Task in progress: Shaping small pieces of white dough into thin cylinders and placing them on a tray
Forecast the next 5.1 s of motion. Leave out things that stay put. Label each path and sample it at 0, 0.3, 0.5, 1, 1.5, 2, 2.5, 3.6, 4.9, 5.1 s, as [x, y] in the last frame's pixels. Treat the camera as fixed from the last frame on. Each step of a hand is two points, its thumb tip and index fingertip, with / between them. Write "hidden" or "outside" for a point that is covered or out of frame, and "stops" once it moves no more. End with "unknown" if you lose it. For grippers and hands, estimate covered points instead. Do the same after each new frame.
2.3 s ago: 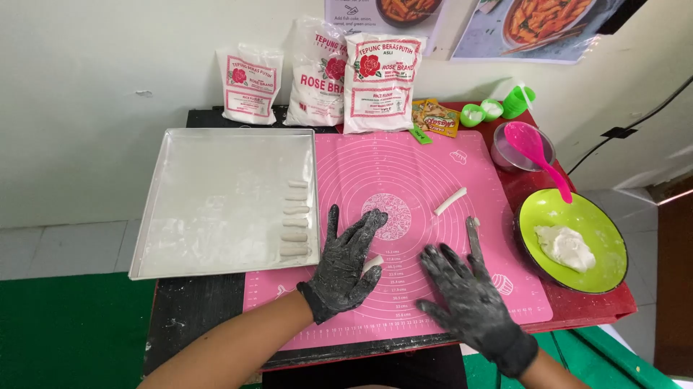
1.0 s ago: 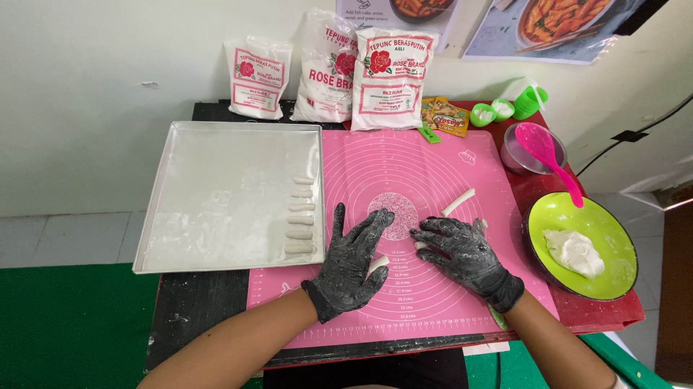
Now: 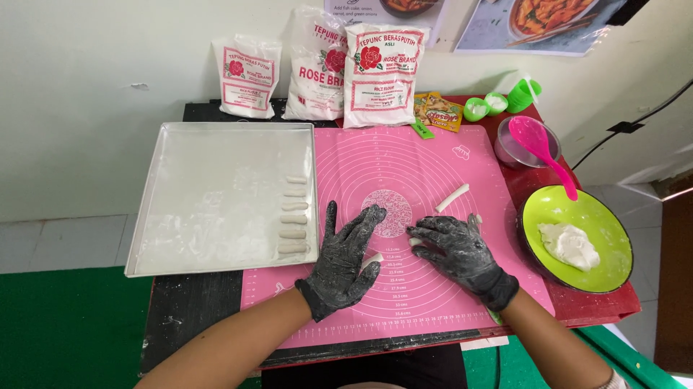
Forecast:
short white dough cylinder: [416, 242] [415, 232] [428, 221] [362, 165] [295, 160] [291, 167] [294, 169] stops
left hand: [381, 260]/[381, 217] [379, 258]/[381, 217] [378, 260]/[380, 217] [390, 341]/[419, 292] [383, 347]/[407, 320] [387, 347]/[411, 323] [387, 348]/[414, 319] [388, 346]/[414, 317] [403, 337]/[372, 322] [402, 336]/[369, 323]
right hand: [414, 252]/[412, 231] [414, 241]/[412, 228] [429, 214]/[424, 209] [378, 160]/[360, 156] [305, 156]/[297, 155] [307, 161]/[308, 171] [314, 172]/[312, 174] [321, 164]/[296, 149] [418, 202]/[426, 204] [433, 197]/[453, 216]

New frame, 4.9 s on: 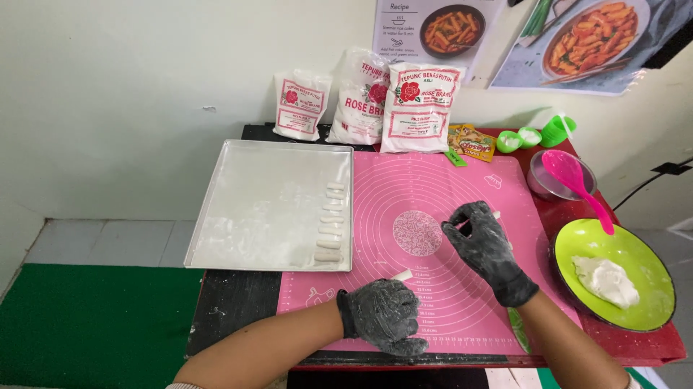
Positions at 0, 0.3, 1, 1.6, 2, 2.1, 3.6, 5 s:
knife with green handle: [515, 318] [515, 318] [515, 318] [515, 318] [515, 318] [515, 318] [416, 313] [495, 279]
left hand: [427, 345]/[397, 329] [426, 346]/[394, 332] [425, 371]/[400, 349] outside/[413, 373] [407, 274]/[410, 270] [390, 248]/[394, 236] [381, 273]/[377, 283] [381, 268]/[387, 253]
right hand: [447, 223]/[455, 225] [462, 219]/[480, 238] [441, 225]/[440, 214] [422, 264]/[409, 251] [450, 266]/[444, 250] [463, 268]/[469, 247] [426, 330]/[420, 326] [501, 282]/[498, 270]

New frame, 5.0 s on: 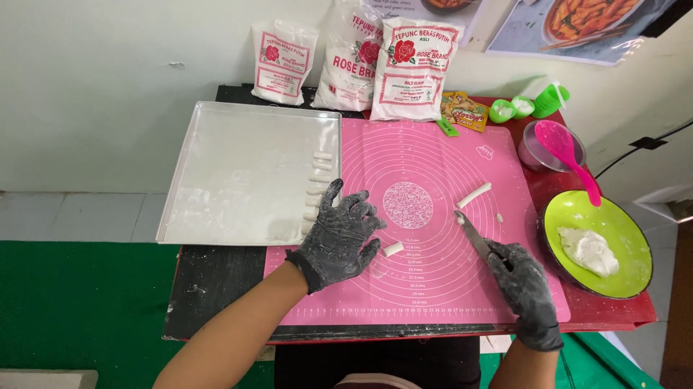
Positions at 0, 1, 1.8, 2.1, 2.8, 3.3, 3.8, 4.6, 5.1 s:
short white dough cylinder: [393, 249] [392, 250] [376, 219] [377, 218] [380, 216] [382, 214] [376, 212] [334, 130] [326, 144]
left hand: [375, 243]/[381, 227] [353, 197]/[358, 180] [305, 163]/[309, 135] [306, 161]/[310, 138] [310, 165]/[314, 140] [308, 162]/[313, 136] [308, 163]/[315, 136] [291, 157]/[294, 129] [293, 159]/[294, 131]
right hand: [491, 255]/[487, 243] [400, 302]/[396, 256] [368, 229]/[361, 195] [403, 290]/[384, 244] [382, 274]/[376, 226] [387, 212]/[380, 185] [378, 219]/[374, 208] [341, 120]/[339, 120] [332, 137]/[327, 135]

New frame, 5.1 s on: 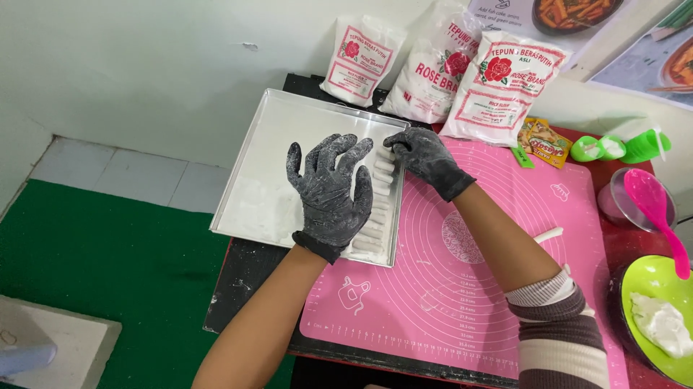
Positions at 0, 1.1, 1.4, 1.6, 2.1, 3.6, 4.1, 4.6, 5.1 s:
left hand: [361, 172]/[371, 144] [362, 171]/[373, 144] [364, 173]/[373, 145] [359, 172]/[361, 139] [361, 175]/[353, 146] [409, 220]/[431, 197] stops
right hand: [392, 146]/[386, 142] [391, 146]/[380, 135] [401, 140]/[385, 125] [452, 132]/[437, 115] [644, 215]/[635, 188] [513, 253]/[516, 246] [545, 226]/[546, 219] [513, 247]/[535, 217] [532, 231]/[536, 215]

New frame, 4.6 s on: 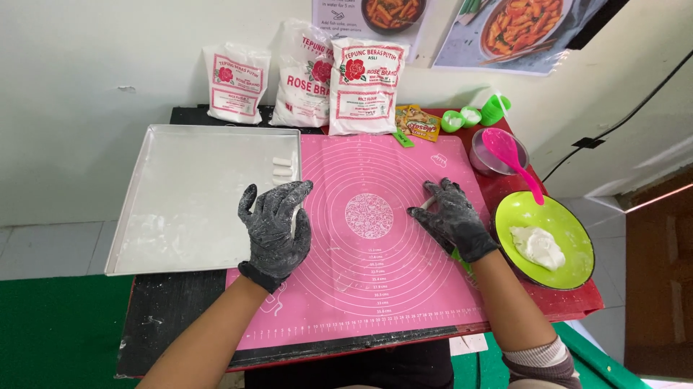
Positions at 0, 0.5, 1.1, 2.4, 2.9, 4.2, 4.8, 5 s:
long white dough strip: [428, 203] [431, 195] [436, 182] [359, 207] hidden [367, 204] stops
small lump of white dough: hidden hidden hidden hidden hidden [518, 233] [531, 229] [544, 226]
left hand: [300, 211]/[311, 185] [299, 212]/[311, 188] [314, 203]/[313, 174] [349, 181]/[365, 177] [337, 179]/[349, 170] [368, 182]/[366, 164] stops
right hand: [414, 216]/[426, 186] [428, 199]/[428, 185] [431, 183]/[437, 171] [369, 210]/[380, 190] [482, 180]/[479, 160] [513, 242]/[517, 225] [527, 233]/[529, 225] [542, 225]/[538, 225]

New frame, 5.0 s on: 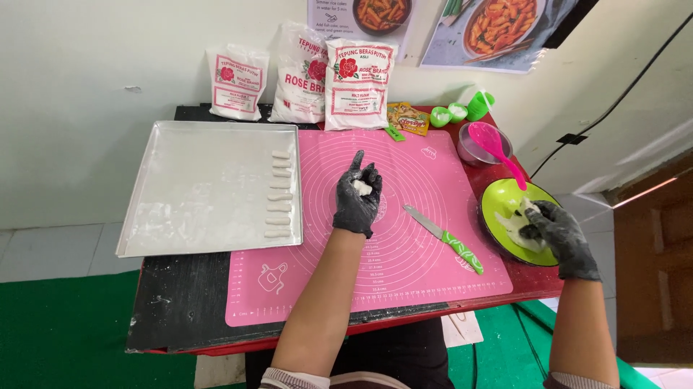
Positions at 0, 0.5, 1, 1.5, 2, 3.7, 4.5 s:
long white dough strip: [362, 187] [355, 185] [336, 174] hidden hidden hidden hidden
small lump of white dough: [527, 207] [447, 169] [346, 170] [352, 181] [354, 187] [359, 180] [344, 174]
left hand: [359, 171]/[360, 154] [341, 164]/[363, 145] [321, 143]/[347, 131] [346, 150]/[341, 139] [338, 149]/[338, 137] [336, 144]/[382, 138] [314, 139]/[348, 122]
right hand: [525, 205]/[522, 207] [448, 173]/[444, 157] [346, 183]/[344, 157] [352, 190]/[349, 162] [399, 155]/[391, 142] [366, 169]/[363, 160] [361, 193]/[360, 178]

